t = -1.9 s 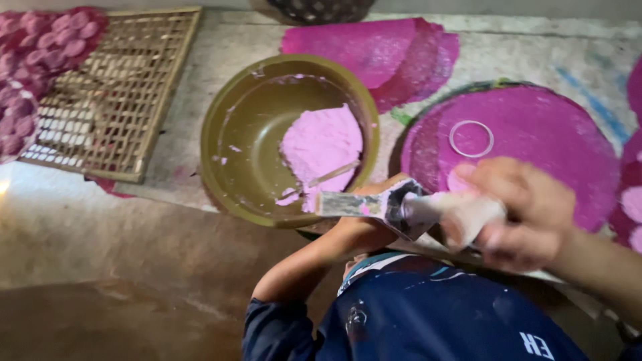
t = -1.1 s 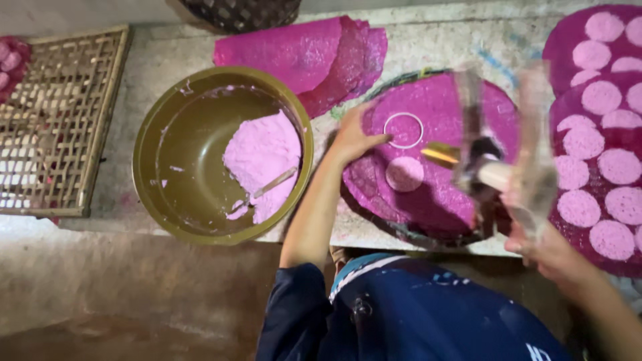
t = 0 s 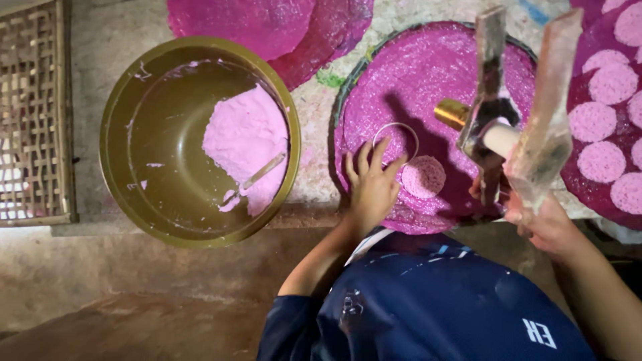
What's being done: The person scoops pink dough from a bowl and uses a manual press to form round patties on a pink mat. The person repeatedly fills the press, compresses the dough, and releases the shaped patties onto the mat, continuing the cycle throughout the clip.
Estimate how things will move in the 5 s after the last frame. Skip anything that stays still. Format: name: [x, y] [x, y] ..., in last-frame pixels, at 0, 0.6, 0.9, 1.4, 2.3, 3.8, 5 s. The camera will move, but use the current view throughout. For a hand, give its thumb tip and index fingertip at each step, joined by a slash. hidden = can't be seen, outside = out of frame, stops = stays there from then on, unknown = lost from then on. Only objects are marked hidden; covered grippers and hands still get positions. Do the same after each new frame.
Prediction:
metal press body with brass nozzle: [485, 130] [410, 150] [388, 146] [400, 136] [399, 139] [418, 124] [385, 106]
wooden-handled press plunger: [537, 155] [440, 122] [409, 123] [418, 113] [415, 115] [446, 103] [396, 83]
left hand: [394, 182]/[404, 158] [335, 93]/[347, 82] [306, 93]/[321, 88] [327, 76]/[340, 75] [328, 76]/[339, 73] [356, 45]/[374, 38] [308, 43]/[324, 54]
right hand: [508, 214]/[489, 168] [480, 138]/[480, 175] [435, 135]/[451, 172] [446, 130]/[468, 155] [438, 127]/[453, 157] [477, 112]/[473, 152] [418, 86]/[433, 109]

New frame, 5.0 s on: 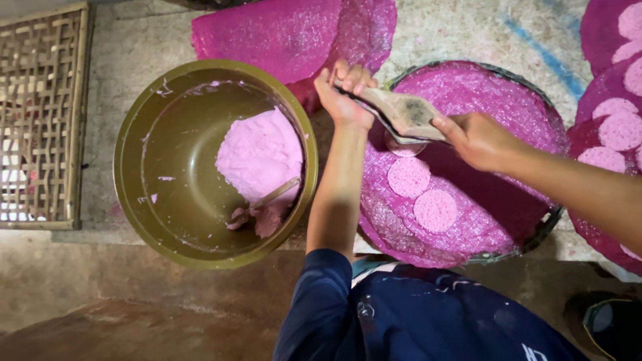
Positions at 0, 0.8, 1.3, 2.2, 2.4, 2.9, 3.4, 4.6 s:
metal press body with brass nozzle: [399, 134] [403, 126] [554, 132] [358, 319] [308, 339] [172, 293] [129, 280] [146, 274]
wooden-handled press plunger: [411, 113] [422, 111] [580, 142] [402, 352] outside [157, 261] [95, 236] [121, 225]
white ring mold: [405, 136] [405, 136] [412, 127] [431, 85] stops
left hand: [327, 69]/[342, 81] [333, 77]/[360, 69] [430, 143]/[401, 95] [382, 328]/[400, 307] [305, 324]/[313, 312] [191, 299]/[190, 288] [139, 260]/[125, 256] [151, 260]/[121, 233]
right hand: [434, 119]/[446, 140] [450, 120]/[453, 131] [604, 175]/[548, 167] outside/[437, 301] outside [195, 204]/[171, 221] [238, 221]/[232, 213] [254, 236]/[235, 223]

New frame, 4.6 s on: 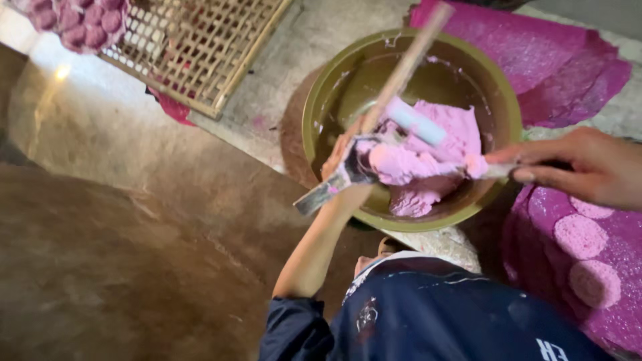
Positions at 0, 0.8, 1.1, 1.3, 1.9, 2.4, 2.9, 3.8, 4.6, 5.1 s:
metal press body with brass nozzle: [361, 163] [358, 149] [350, 131] [370, 131] [385, 169] [381, 166] [378, 164] [362, 131] [480, 212] [595, 282]
wooden-handled press plunger: [386, 108] [375, 89] [360, 77] [366, 65] [427, 129] [423, 124] [418, 116] [361, 64] outside outside
narrow dough spatula: [466, 168] [410, 127] [403, 170] [419, 148] [459, 165] [460, 163] [471, 169] [404, 142] [434, 153] [434, 153]
left hand: [387, 152]/[369, 117] [378, 139]/[364, 119] [365, 130]/[358, 106] [384, 140]/[369, 112] [400, 175]/[404, 138] [400, 172]/[401, 149] [394, 178]/[397, 130] [368, 135]/[357, 106] [491, 243]/[503, 217] [614, 317]/[640, 298]
right hand: [517, 180]/[486, 163] [470, 160]/[437, 119] [441, 184]/[428, 165] [438, 162]/[433, 141] [431, 176]/[423, 163] [424, 176]/[425, 167] [430, 171]/[429, 162] [417, 156]/[406, 133] outside outside

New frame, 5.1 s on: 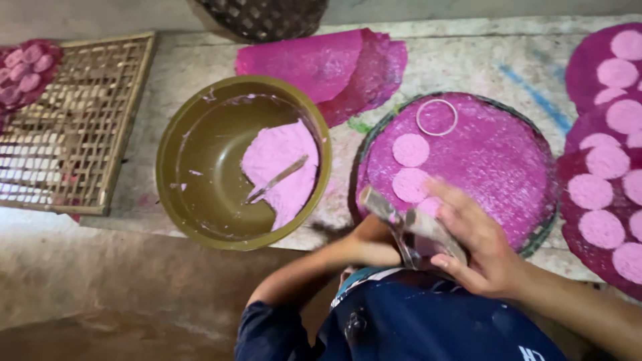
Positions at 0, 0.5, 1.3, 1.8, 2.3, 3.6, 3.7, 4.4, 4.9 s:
metal press body with brass nozzle: [411, 241] [518, 185] [498, 185] [504, 199] [426, 221] [399, 185] [404, 191] [405, 184] [472, 168]
wooden-handled press plunger: [433, 239] [564, 203] [540, 214] [548, 222] [467, 207] [415, 169] [420, 174] [422, 169] [505, 173]
white ring mold: [436, 117] [436, 117] [405, 193] [409, 195] stops
left hand: [431, 265]/[445, 241] [398, 113]/[392, 99] [411, 231]/[387, 176] [414, 217]/[397, 171] [364, 139]/[417, 121] [347, 124]/[355, 127] [352, 129]/[361, 131] [355, 122]/[371, 122] [414, 223]/[394, 171]
right hand: [442, 259]/[452, 200] [516, 259]/[507, 224] [504, 263]/[496, 232] [505, 271]/[497, 244] [493, 231]/[458, 259] [438, 188]/[449, 217] [444, 189]/[457, 221] [446, 187]/[442, 189] [519, 206]/[480, 198]

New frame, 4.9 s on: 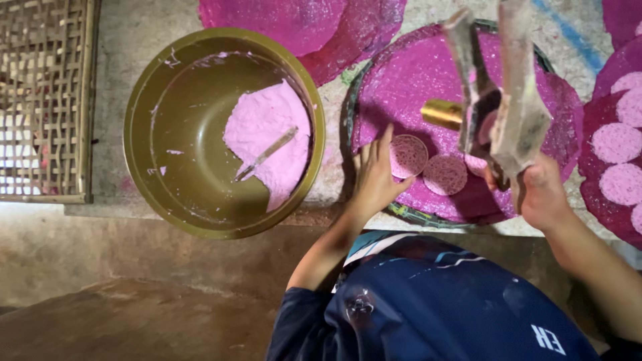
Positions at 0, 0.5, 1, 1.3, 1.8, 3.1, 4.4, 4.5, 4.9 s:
metal press body with brass nozzle: [481, 120] [509, 118] [429, 132] [395, 109] [412, 97] [420, 86] [571, 116] [572, 117] [569, 126]
wooden-handled press plunger: [522, 125] [549, 126] [454, 108] [406, 88] [420, 79] [438, 72] [597, 122] [599, 124] [596, 131]
white ring mold: [406, 156] [400, 103] [399, 112] [398, 118] [398, 118] [401, 116] [458, 100] [468, 111] [477, 132]
left hand: [414, 182]/[387, 125] [394, 110]/[383, 71] [375, 49]/[393, 45] [321, 45]/[336, 56] [343, 39]/[352, 55] [369, 78]/[386, 88] [450, 118]/[431, 58] [458, 126]/[450, 74] [433, 153]/[447, 122]
right hand: [538, 170]/[489, 153] [565, 170]/[509, 146] [484, 121]/[478, 160] [439, 93]/[459, 133] [449, 84]/[459, 98] [470, 82]/[471, 108] [612, 159]/[557, 154] [613, 161]/[557, 156] [601, 175]/[554, 167]

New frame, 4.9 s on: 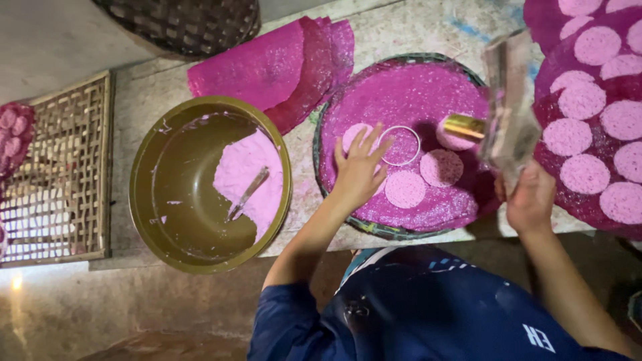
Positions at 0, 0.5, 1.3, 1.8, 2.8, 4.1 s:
metal press body with brass nozzle: [494, 130] [274, 270] [236, 274] [256, 250] [249, 256] outside
wooden-handled press plunger: [517, 130] [273, 263] [230, 288] [243, 262] [237, 267] outside
white ring mold: [399, 145] [395, 158] [242, 171] [276, 138] [395, 153] [374, 176]
left hand: [386, 172]/[391, 144] [283, 235]/[261, 211] [232, 273]/[222, 267] [247, 248]/[240, 239] [232, 255]/[226, 247] [213, 357]/[226, 333]
right hand: [528, 168]/[497, 169] [404, 140]/[401, 130] [284, 180]/[276, 173] [321, 164]/[319, 165] [406, 168]/[404, 163] outside/[237, 352]

